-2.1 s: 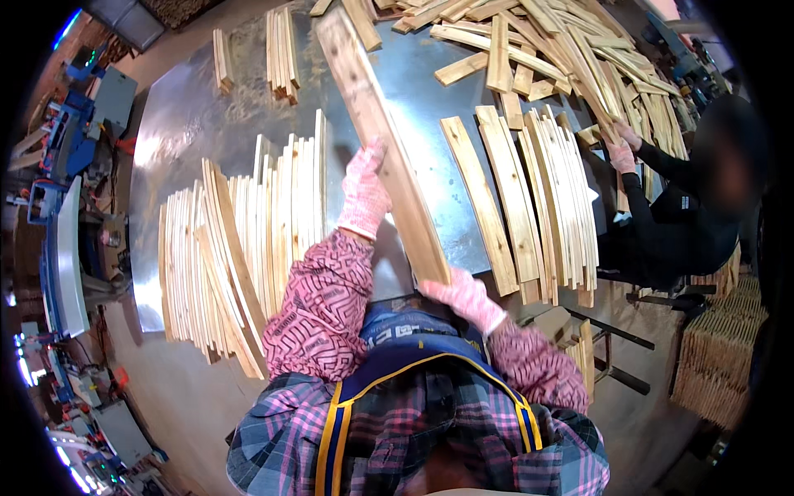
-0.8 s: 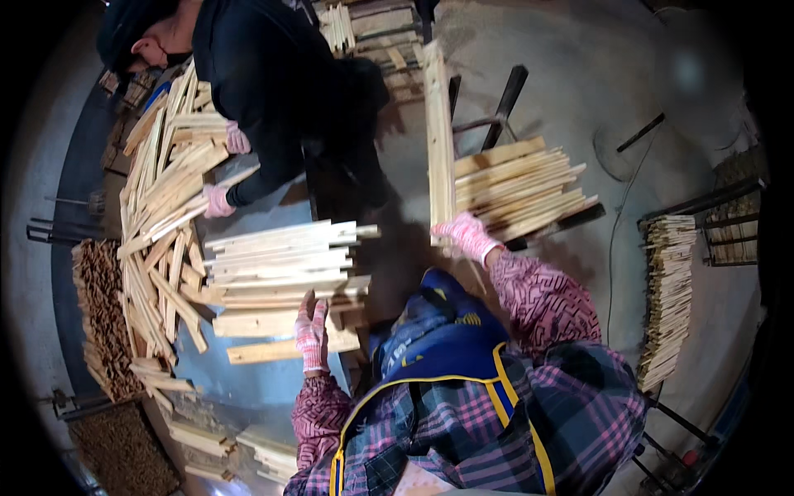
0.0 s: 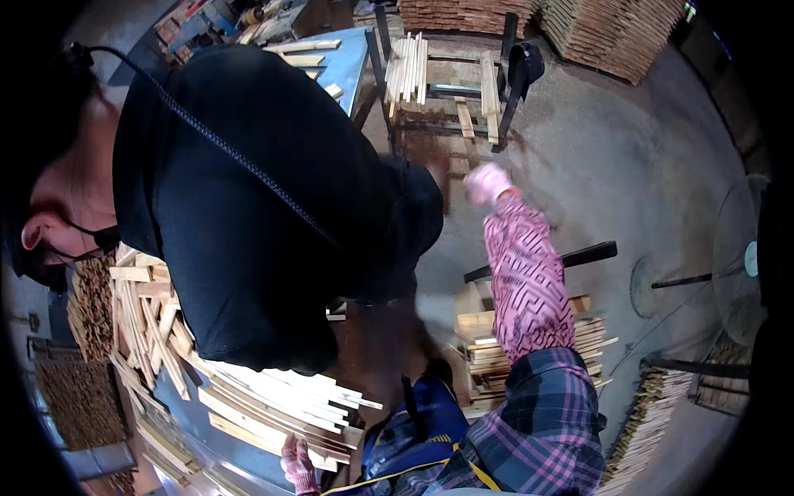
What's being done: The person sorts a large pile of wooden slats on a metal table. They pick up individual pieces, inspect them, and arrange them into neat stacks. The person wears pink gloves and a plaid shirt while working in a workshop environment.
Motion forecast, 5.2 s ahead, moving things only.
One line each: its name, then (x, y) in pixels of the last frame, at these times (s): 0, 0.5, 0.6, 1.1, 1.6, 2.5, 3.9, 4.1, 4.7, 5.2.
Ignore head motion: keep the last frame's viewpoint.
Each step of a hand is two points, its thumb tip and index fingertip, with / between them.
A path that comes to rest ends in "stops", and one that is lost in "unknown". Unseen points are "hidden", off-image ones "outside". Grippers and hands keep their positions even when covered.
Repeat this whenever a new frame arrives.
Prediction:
large batch of pale wooden slats: (279, 407) (286, 395) (296, 400) (309, 423) (318, 441) (312, 448) (291, 460) (289, 461) (285, 471) (285, 471)
small bundle of curved slats: hidden hidden hidden hidden (302, 260) (302, 260) (302, 260) (302, 260) (302, 260) (297, 296)
left hand: (297, 440)/(286, 432) (307, 458)/(298, 467) (320, 457)/(313, 462) (302, 466)/(304, 462) outside/(344, 486) outside outside outside outside outside
right hand: (463, 170)/(467, 177) (333, 366)/(329, 340) (315, 353)/(319, 324) (341, 424)/(346, 398) (320, 415)/(326, 387) (299, 456)/(304, 419) (298, 478)/(277, 446) (295, 485)/(275, 449) (337, 470)/(328, 448) (300, 314)/(274, 267)

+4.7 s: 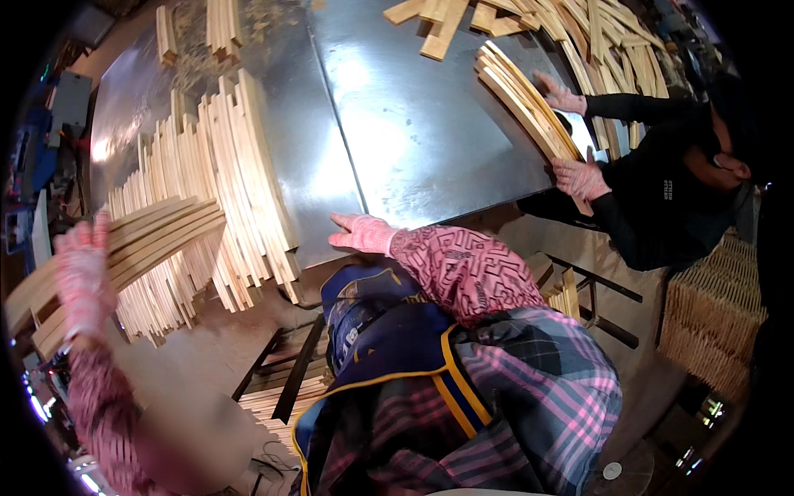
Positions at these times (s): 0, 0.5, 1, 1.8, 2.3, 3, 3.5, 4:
bunch of long curved slats: (118, 254) (207, 287) (272, 288) (283, 446) (285, 418) (277, 422) (277, 422) hidden
small bundle of curved slats: (527, 112) (487, 123) (468, 114) (295, 230) (230, 325) (199, 305) (196, 312) (197, 318)
left hand: (96, 280)/(93, 211) (214, 323)/(189, 309) (287, 306)/(246, 295) (293, 445)/(288, 461) (276, 409)/(282, 422) (242, 365)/(238, 351) (259, 334)/(239, 338) (221, 278)/(184, 294)
right hand: (331, 241)/(336, 216) (491, 137)/(520, 102) (470, 104)/(475, 66) (294, 236)/(290, 177) (234, 328)/(229, 294) (203, 289)/(194, 242) (233, 292)/(233, 258) (234, 289)/(244, 280)

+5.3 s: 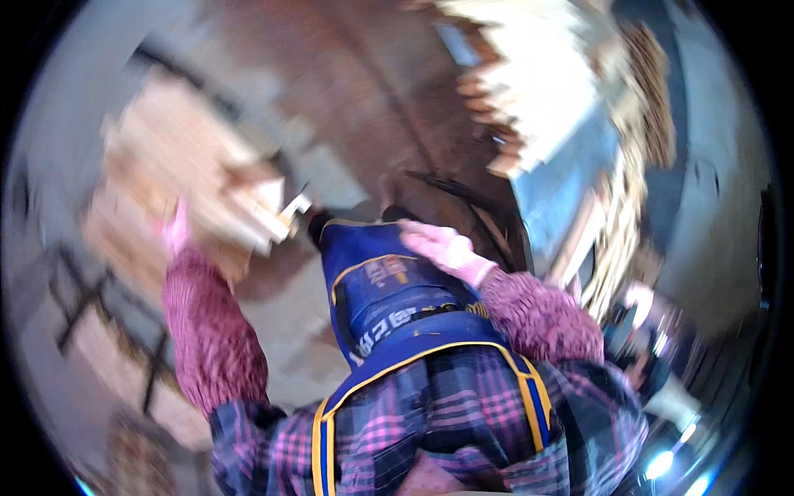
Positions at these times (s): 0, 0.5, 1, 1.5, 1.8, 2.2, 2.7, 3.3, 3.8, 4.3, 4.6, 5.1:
small bundle of curved slats: (167, 217) (197, 211) (493, 245) hidden hidden hidden hidden hidden hidden hidden hidden hidden
small bundle of wooden slats: hidden (600, 261) (578, 249) (581, 195) (593, 178) (618, 139) outside stops
wooden slat: hidden hidden hidden hidden hidden hidden hidden (634, 192) (617, 190) (623, 186) (616, 169) (616, 173)
left hand: (185, 193)/(172, 202) (242, 264)/(240, 244) (533, 234)/(515, 210) (582, 185)/(569, 158) (572, 182)/(576, 153) (606, 138)/(591, 100) outside (534, 70)/(564, 52) (602, 194)/(595, 171) (611, 204)/(599, 200) (597, 190)/(594, 165) (600, 189)/(597, 164)
right hand: (408, 241)/(405, 225) (535, 250)/(545, 236) (560, 244)/(579, 244) (569, 193)/(558, 191) (553, 210)/(544, 197) (552, 175)/(538, 167) (540, 136)/(537, 153) (576, 167)/(578, 173) (587, 186)/(587, 179) (610, 208)/(614, 202) (627, 210)/(629, 215) (610, 217)/(606, 216)

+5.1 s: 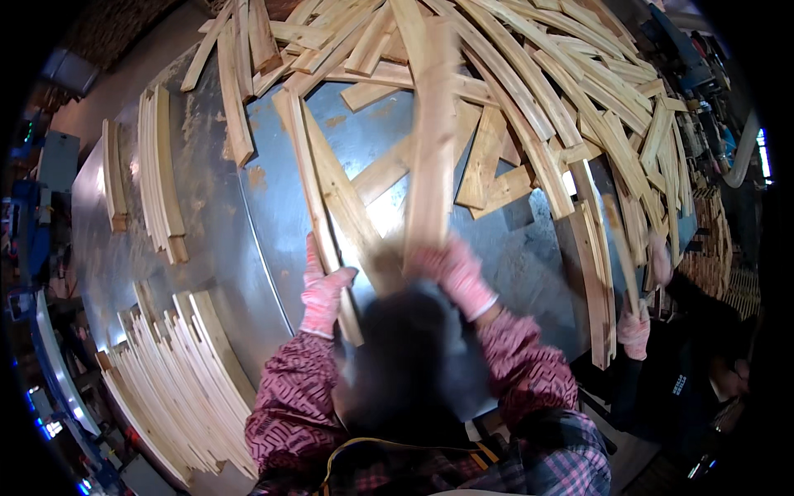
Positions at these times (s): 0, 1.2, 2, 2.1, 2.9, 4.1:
wooden slat: (319, 217) (287, 254) (287, 254) (287, 254) (287, 254) hidden
wooden slat: hidden (391, 89) (319, 243) (320, 244) (322, 238) hidden
flat wooden slat: (433, 115) (433, 115) (433, 115) (433, 115) (424, 188) hidden
curved wooden slat: (521, 124) (521, 124) (521, 124) (521, 124) (530, 134) (234, 327)
left hand: (352, 274)/(317, 237) (348, 242)/(307, 213) (349, 293)/(304, 257) (349, 296)/(305, 260) (428, 229)/(441, 233) (212, 357)/(200, 334)
right hand: (415, 252)/(421, 234) (392, 155)/(402, 146) (361, 344)/(367, 339) (370, 308)/(378, 303) (533, 194)/(555, 170) (289, 336)/(281, 296)

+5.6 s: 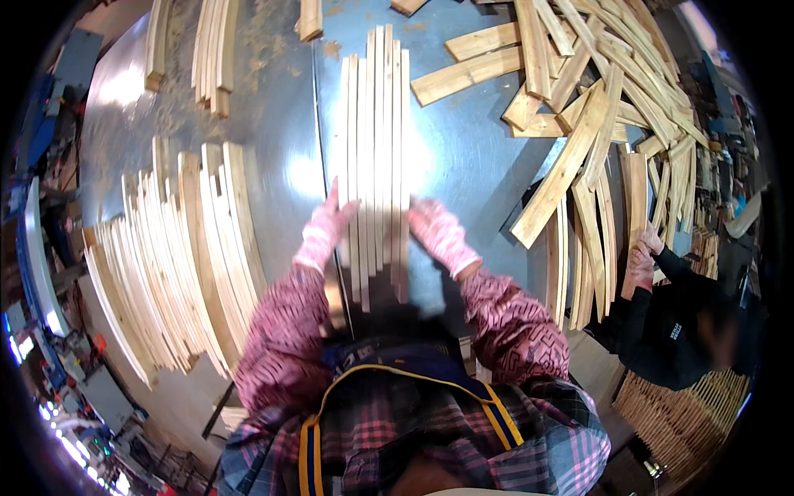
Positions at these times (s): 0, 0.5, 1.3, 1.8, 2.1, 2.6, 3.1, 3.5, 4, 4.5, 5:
flat wooden slat: (469, 74) (424, 169) (421, 190) (421, 190) hidden hidden hidden hidden hidden hidden hidden
short wooden slat: hidden (496, 104) (472, 166) (434, 184) (413, 87) (230, 31) (233, 37) stops
wooden slat: hidden hidden (394, 104) (346, 175) (340, 147) (340, 147) (340, 147) (340, 147) hidden hidden hidden
long curved wooden slat: hidden hidden hidden hidden outside outside outside (324, 145) (323, 164) stops
wide wooden slat: hidden hidden hidden hidden hidden hidden outside (491, 43) (424, 174) stops
long curved wooden slat: hidden hidden hidden hidden hidden hidden hidden hidden (239, 72) (252, 92) (169, 284)
pair of wooden slats: hidden hidden hidden hidden (461, 20) (461, 20) (461, 20) (461, 20) (482, 6) (505, 14) (478, 169)
batch of aligned wooden slats: (375, 167) (344, 192) (344, 192) (382, 169) (377, 160) stops
left hand: (351, 206)/(328, 183) (438, 84)/(433, 54) (368, 170)/(374, 165) (355, 274)/(337, 239) (388, 201)/(366, 149) (230, 72)/(230, 39) (332, 41)/(320, 4) (340, 242)/(321, 206) (261, 173)/(230, 138) (270, 219)/(255, 180) (193, 344)/(172, 318)
right hand: (408, 216)/(419, 195) (464, 133)/(506, 121) (456, 235)/(476, 209) (419, 250)/(435, 213) (417, 196)/(416, 160) outside (498, 23)/(521, 15) (489, 87)/(475, 79) (449, 21)/(478, 15) (484, 29)/(511, 26) (466, 230)/(469, 205)

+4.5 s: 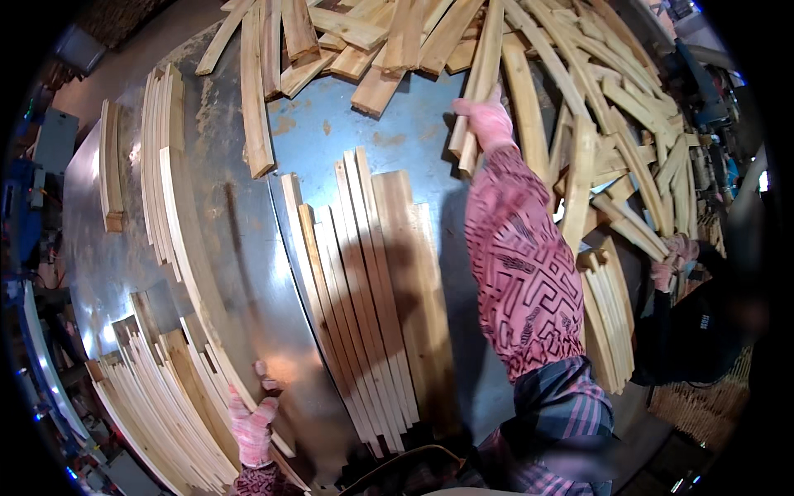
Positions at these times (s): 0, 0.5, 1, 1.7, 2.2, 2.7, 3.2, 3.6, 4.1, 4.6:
long curved wooden slat: (205, 304) (190, 438) (197, 450) (206, 455) stops
pair of wooden slats: (480, 87) (481, 310) (477, 319) (475, 321) (452, 331) (464, 313) hidden hidden hidden hidden
batch of aligned wooden slats: (357, 298) (357, 298) (357, 298) (357, 298) (383, 320) (407, 348) (431, 307) (423, 282) (411, 299) (322, 340)
left hand: (272, 401)/(245, 362) (225, 477)/(199, 457) (235, 469)/(219, 463) (254, 451)/(216, 441) (370, 366)/(334, 336) (346, 272)/(315, 246) outside (337, 366)/(320, 303) (371, 346)/(360, 331) (339, 454)/(325, 442)
right hand: (459, 112)/(488, 96) (477, 362)/(476, 328) (463, 362)/(469, 340) (453, 373)/(480, 321) (450, 374)/(447, 353) (465, 282)/(457, 259) (686, 356)/(698, 260) (474, 302)/(477, 268) (460, 304)/(465, 285) (364, 381)/(377, 335)

